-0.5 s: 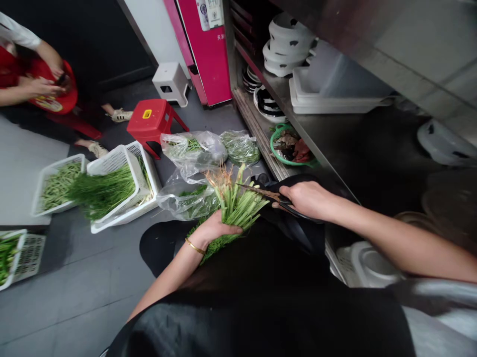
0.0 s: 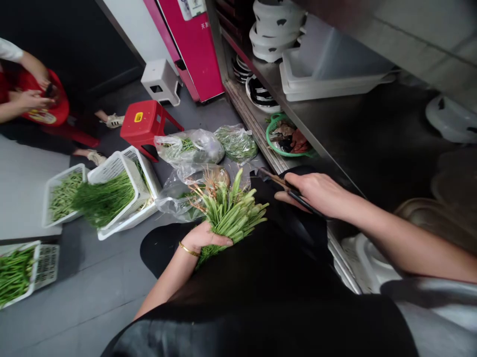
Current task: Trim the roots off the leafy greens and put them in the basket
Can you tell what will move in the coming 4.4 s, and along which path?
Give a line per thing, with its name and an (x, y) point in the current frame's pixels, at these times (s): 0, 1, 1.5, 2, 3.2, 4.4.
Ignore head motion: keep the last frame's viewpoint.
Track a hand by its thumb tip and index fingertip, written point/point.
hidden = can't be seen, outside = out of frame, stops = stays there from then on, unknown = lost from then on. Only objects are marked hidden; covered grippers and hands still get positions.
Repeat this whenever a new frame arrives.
black-handled scissors: (289, 189) (285, 181) (278, 182) (290, 179) (292, 170) (271, 199)
bunch of leafy greens: (222, 224) (227, 224) (228, 225) (232, 228) (229, 223) (224, 222)
left hand: (231, 246)/(235, 231) (231, 250)/(236, 239) (231, 252)/(237, 243) (232, 256)/(241, 249) (231, 248)/(238, 237) (224, 210)/(232, 207)
right hand: (276, 194)/(289, 192) (298, 183)/(298, 173) (292, 174)/(291, 174) (295, 195)/(309, 189) (289, 180)/(303, 181) (270, 208)/(282, 198)

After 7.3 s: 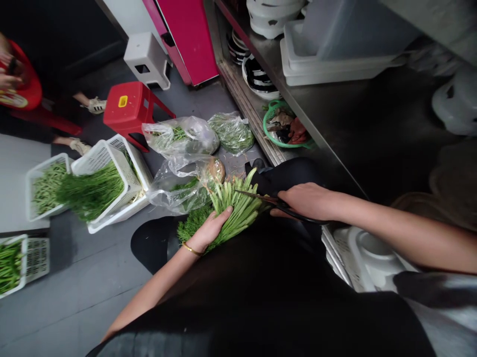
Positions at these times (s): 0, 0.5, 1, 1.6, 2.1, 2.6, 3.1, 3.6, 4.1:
black-handled scissors: (274, 202) (270, 202) (268, 204) (272, 206) (280, 208) (271, 208) (272, 213) (268, 206) (269, 203)
right hand: (270, 212)/(286, 207) (261, 211)/(279, 204) (256, 211)/(274, 209) (263, 222)/(285, 225) (270, 212)/(286, 219) (261, 218)/(282, 222) (258, 221)/(275, 227) (266, 214)/(278, 206) (264, 210)/(279, 202)

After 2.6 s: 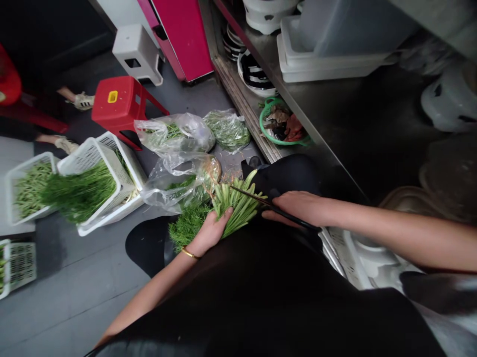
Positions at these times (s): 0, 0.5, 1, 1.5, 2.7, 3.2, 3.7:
black-handled scissors: (270, 205) (271, 209) (266, 203) (267, 200) (263, 187) (265, 181) (262, 191)
left hand: (232, 208)/(235, 216) (237, 216)/(236, 220) (223, 210)/(229, 208) (232, 209)/(238, 209) (235, 215)/(240, 215) stops
right hand: (260, 215)/(281, 219) (257, 218)/(274, 224) (265, 211)/(276, 203) (263, 207)/(277, 199) (262, 200)/(269, 188) (264, 189)/(276, 180) (263, 199)/(269, 184)

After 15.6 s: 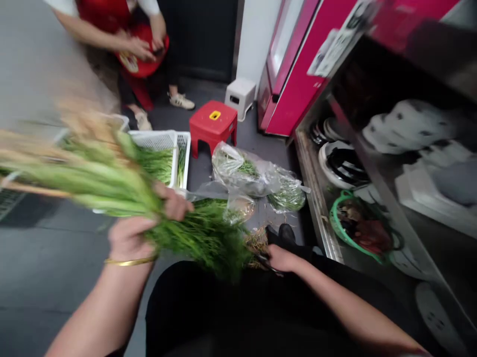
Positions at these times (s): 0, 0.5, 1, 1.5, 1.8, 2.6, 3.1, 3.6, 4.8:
black-handled scissors: (264, 261) outside outside (429, 277) (424, 330) (429, 299) outside outside outside
bunch of leafy greens: (142, 203) outside outside (378, 343) (303, 342) outside (330, 356) outside outside
left hand: (163, 208)/(173, 195) outside/(372, 326) outside/(406, 308) (401, 346)/(372, 291) (329, 334)/(314, 295) outside/(353, 325) outside/(331, 311) outside outside
right hand: (261, 263)/(263, 262) outside/(417, 327) outside (423, 315)/(403, 267) (415, 354)/(406, 354) (412, 337)/(372, 294) outside outside outside

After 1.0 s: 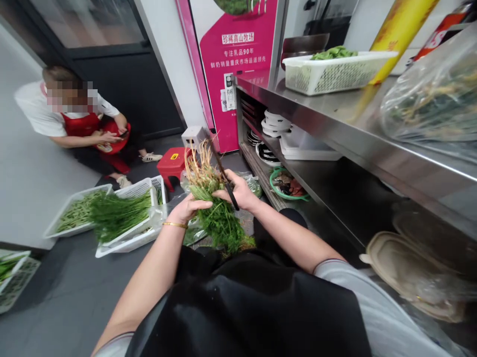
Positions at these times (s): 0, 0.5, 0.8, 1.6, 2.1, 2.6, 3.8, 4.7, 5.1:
black-handled scissors: (226, 181) (212, 176) (241, 199) (240, 188) (257, 206) (256, 215) (262, 217) (260, 216) (263, 214)
bunch of leafy greens: (212, 202) (213, 206) (195, 222) (219, 222) (200, 218) (207, 221) (211, 220) (214, 222) (216, 221)
left hand: (212, 202)/(216, 190) (217, 202)/(220, 195) (202, 214)/(202, 207) (225, 223)/(226, 214) (210, 213)/(207, 208) (216, 219)/(214, 218) (218, 221)/(218, 219) (215, 224)/(223, 220) (221, 222)/(226, 218)
right hand: (213, 191)/(217, 180) (207, 186)/(211, 178) (235, 207)/(243, 213) (224, 199)/(224, 197) (251, 212)/(259, 216) (251, 222)/(258, 221) (259, 224)/(267, 225) (255, 224)/(264, 220) (261, 219)/(268, 218)

